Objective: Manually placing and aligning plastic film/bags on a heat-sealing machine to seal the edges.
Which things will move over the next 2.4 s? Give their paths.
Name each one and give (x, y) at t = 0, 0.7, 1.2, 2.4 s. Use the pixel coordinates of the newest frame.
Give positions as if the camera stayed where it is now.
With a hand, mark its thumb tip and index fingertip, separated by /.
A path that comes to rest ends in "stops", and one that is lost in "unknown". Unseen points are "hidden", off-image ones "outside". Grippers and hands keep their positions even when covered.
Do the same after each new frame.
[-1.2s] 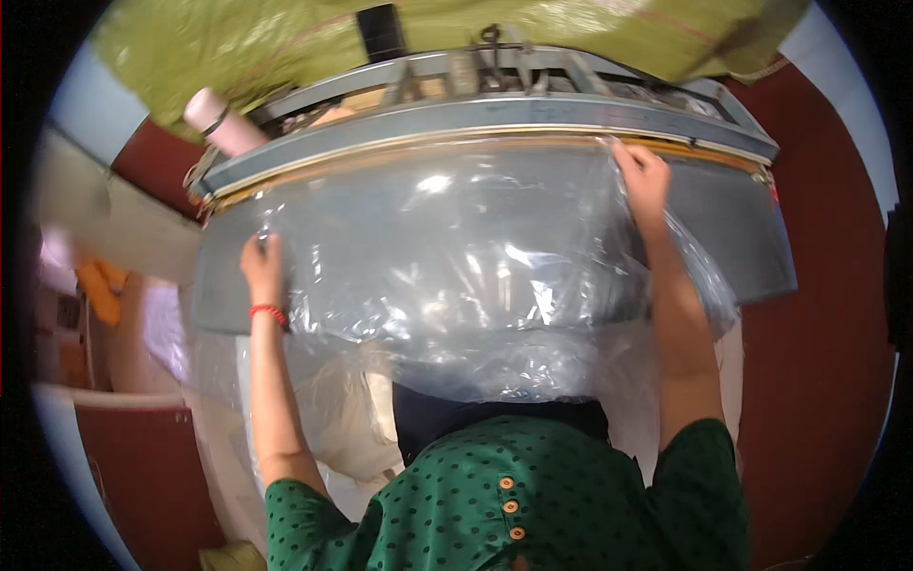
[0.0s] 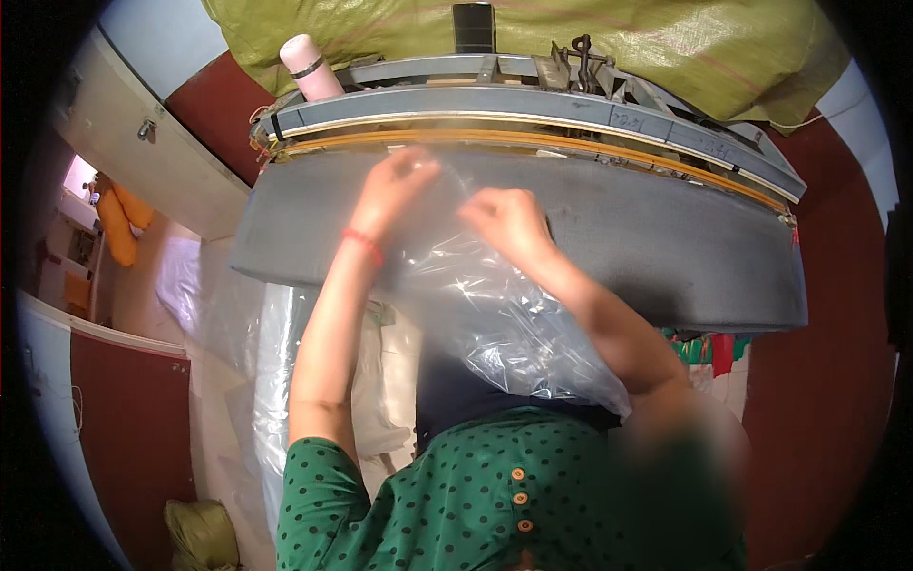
clear plastic bag: (485, 293) (534, 258) (531, 258) (547, 288)
left hand: (431, 170)/(429, 160) (474, 135)/(469, 139) (455, 135)/(444, 140) (533, 217)/(535, 195)
right hand: (472, 214)/(472, 209) (574, 155)/(582, 163) (575, 155)/(581, 163) (547, 166)/(544, 163)

